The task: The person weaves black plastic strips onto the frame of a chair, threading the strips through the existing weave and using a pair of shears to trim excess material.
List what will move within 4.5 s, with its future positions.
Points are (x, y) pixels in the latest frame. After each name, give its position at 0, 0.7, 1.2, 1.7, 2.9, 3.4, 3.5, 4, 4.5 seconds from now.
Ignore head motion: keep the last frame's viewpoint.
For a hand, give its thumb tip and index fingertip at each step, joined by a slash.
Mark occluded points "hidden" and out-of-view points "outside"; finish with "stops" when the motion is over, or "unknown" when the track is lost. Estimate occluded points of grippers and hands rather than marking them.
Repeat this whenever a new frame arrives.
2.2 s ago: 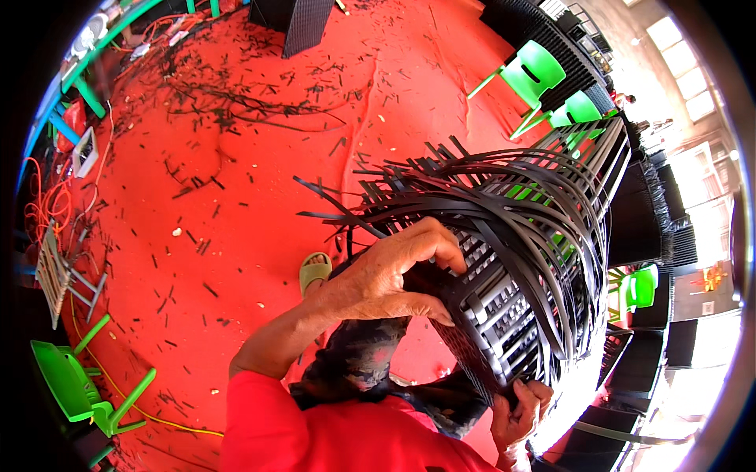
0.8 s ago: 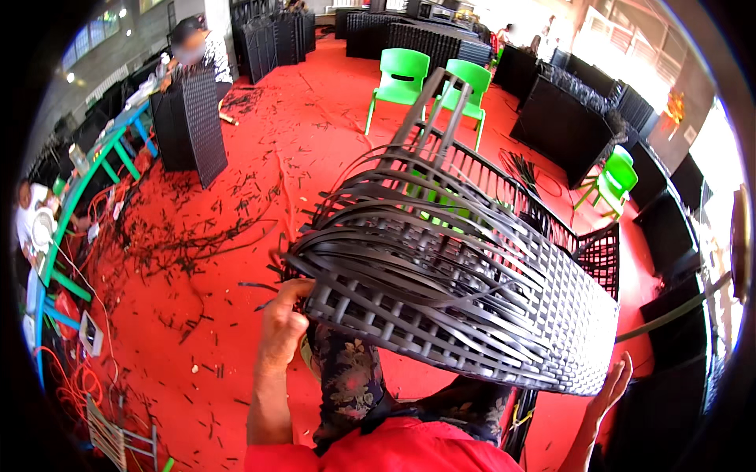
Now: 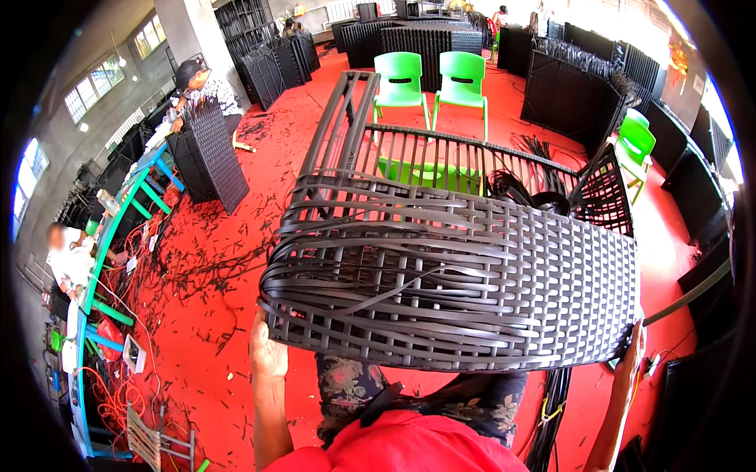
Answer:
partly woven black wicker chair: (455, 248) (471, 249) (477, 245) (484, 240) (485, 277) (523, 294) (518, 289) (453, 275) (562, 315)
left hand: (259, 326)/(273, 298) (327, 371)/(321, 330) (332, 348)/(323, 331) (328, 331)/(317, 317) (269, 282)/(287, 272) (229, 314)/(247, 293) (221, 315)/(237, 293) (223, 318)/(216, 314) (463, 351)/(472, 342)
right hand: (641, 318)/(634, 325) (653, 311)/(641, 312) (659, 314)/(649, 320) (660, 314)/(650, 322) (648, 327)/(639, 322) (649, 305)/(637, 298) (640, 296)/(629, 290) (627, 308)/(617, 302) (603, 344)/(598, 327)

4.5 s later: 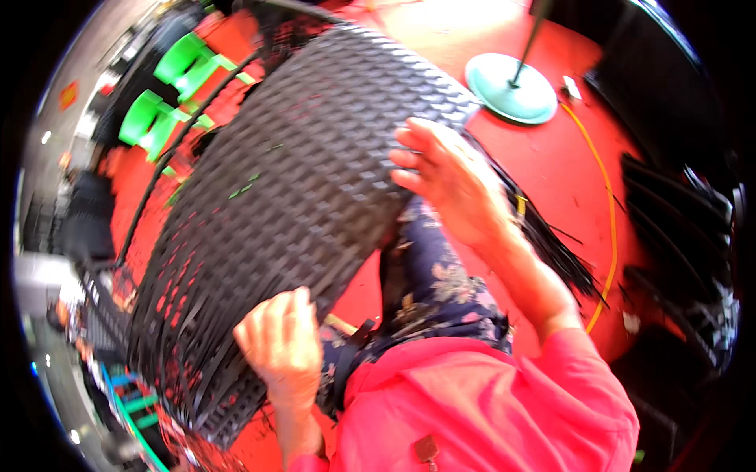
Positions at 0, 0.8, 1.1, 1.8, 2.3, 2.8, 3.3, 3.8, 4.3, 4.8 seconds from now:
partly woven black wicker chair: (289, 206) (375, 176) (372, 182) (301, 212) (254, 301) (254, 301) (254, 301) (254, 301) (275, 216) (275, 218)
long black plastic weaving strip: hidden (309, 277) (308, 280) (302, 293) (255, 336) (298, 104) (347, 251) (421, 323) (418, 327) (449, 196)
left hand: (306, 304)/(299, 291) (282, 311)/(276, 295) (283, 311)/(276, 296) (240, 330)/(234, 318) (77, 347)/(59, 322) (102, 334)/(95, 319) (157, 274)/(158, 240) (213, 270)/(205, 243) (321, 295)/(311, 285) (306, 280)/(309, 279)
right hand: (441, 141)/(414, 130) (514, 142)/(491, 135) (522, 131)/(496, 119) (512, 88)/(506, 86) (83, 352)/(142, 323) (437, 30)/(428, 66) (197, 182)/(185, 164) (248, 262)/(256, 250) (371, 256)/(380, 243) (387, 304)/(380, 290)

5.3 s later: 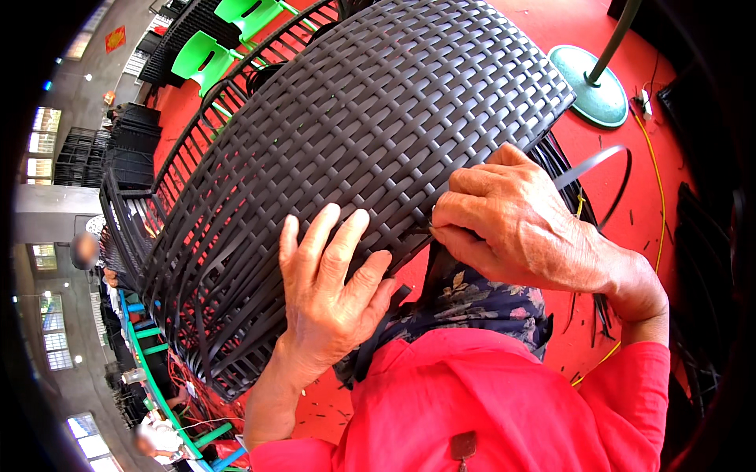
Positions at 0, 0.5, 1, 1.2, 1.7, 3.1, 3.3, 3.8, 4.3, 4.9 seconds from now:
partly woven black wicker chair: (337, 159) (336, 160) (336, 157) (332, 160) (320, 173) (320, 173) (320, 173) (308, 180) (286, 182) (313, 189)
long black plastic weaving strip: (597, 159) (536, 279) (496, 285) (490, 286) (501, 291) (489, 321) (470, 323) (452, 322) (336, 247) (310, 349)
left hand: (387, 275)/(374, 256) (413, 272)/(367, 234) (385, 253)/(373, 239) (378, 254)/(372, 247) (361, 310)/(335, 297) (323, 301)/(319, 302) (323, 325)/(314, 324) (322, 306)/(306, 283) (336, 301)/(323, 303) (303, 355)/(290, 357)
right hand: (448, 234)/(465, 229) (437, 216)/(450, 213) (416, 233)/(426, 223) (413, 227)/(415, 211) (380, 277)/(383, 263) (371, 281)/(359, 268) (349, 304)/(353, 294) (351, 293)/(370, 281) (360, 285)/(364, 267) (323, 337)/(322, 324)

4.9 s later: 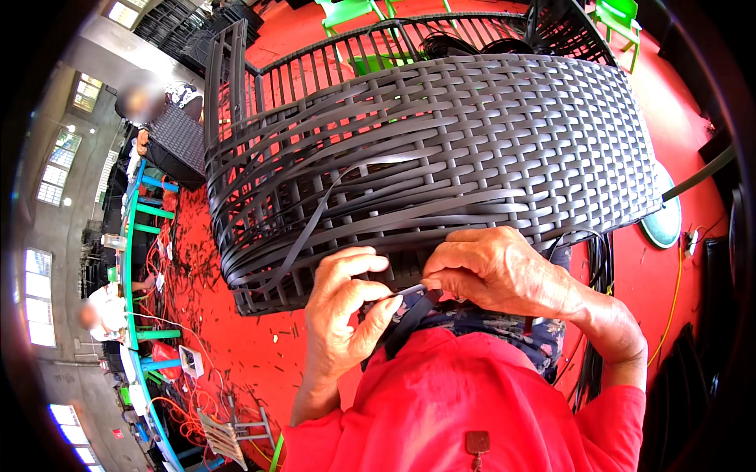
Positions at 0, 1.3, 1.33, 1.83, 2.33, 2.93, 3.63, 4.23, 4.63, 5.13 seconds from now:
long black plastic weaving strip: (410, 290) (556, 289) (556, 290) (558, 286) (560, 283) (563, 288) (563, 289) (562, 289) (563, 285) (381, 293)
left hand: (397, 294)/(382, 290) (361, 275)/(354, 274) (360, 274)/(354, 274) (361, 273)/(355, 271) (362, 275)/(357, 274) (354, 268)/(349, 268) (358, 273)/(351, 271) (358, 272)/(353, 270) (330, 286)/(321, 289) (367, 343)/(352, 331)
right hand: (434, 283)/(433, 272) (449, 336)/(444, 281) (449, 336)/(444, 278) (438, 347)/(438, 278) (418, 347)/(407, 294) (428, 346)/(427, 279) (425, 345)/(427, 277) (430, 333)/(415, 279) (436, 338)/(422, 297) (387, 331)/(377, 311)

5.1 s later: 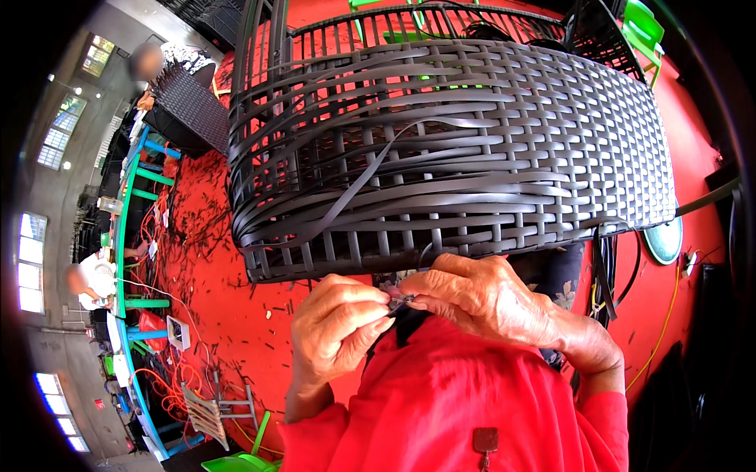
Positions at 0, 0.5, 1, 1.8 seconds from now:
partly woven black wicker chair: (449, 136) (445, 136) (443, 132) (432, 133)
long black plastic weaving strip: (419, 265) (419, 250) (372, 238) (361, 256)
left hand: (400, 320)/(384, 306) (358, 248)/(366, 226) (351, 244)/(347, 243) (321, 257)/(320, 233)
right hand: (421, 307)/(413, 284) (437, 255)/(448, 254) (427, 224)/(427, 213) (384, 256)/(395, 255)

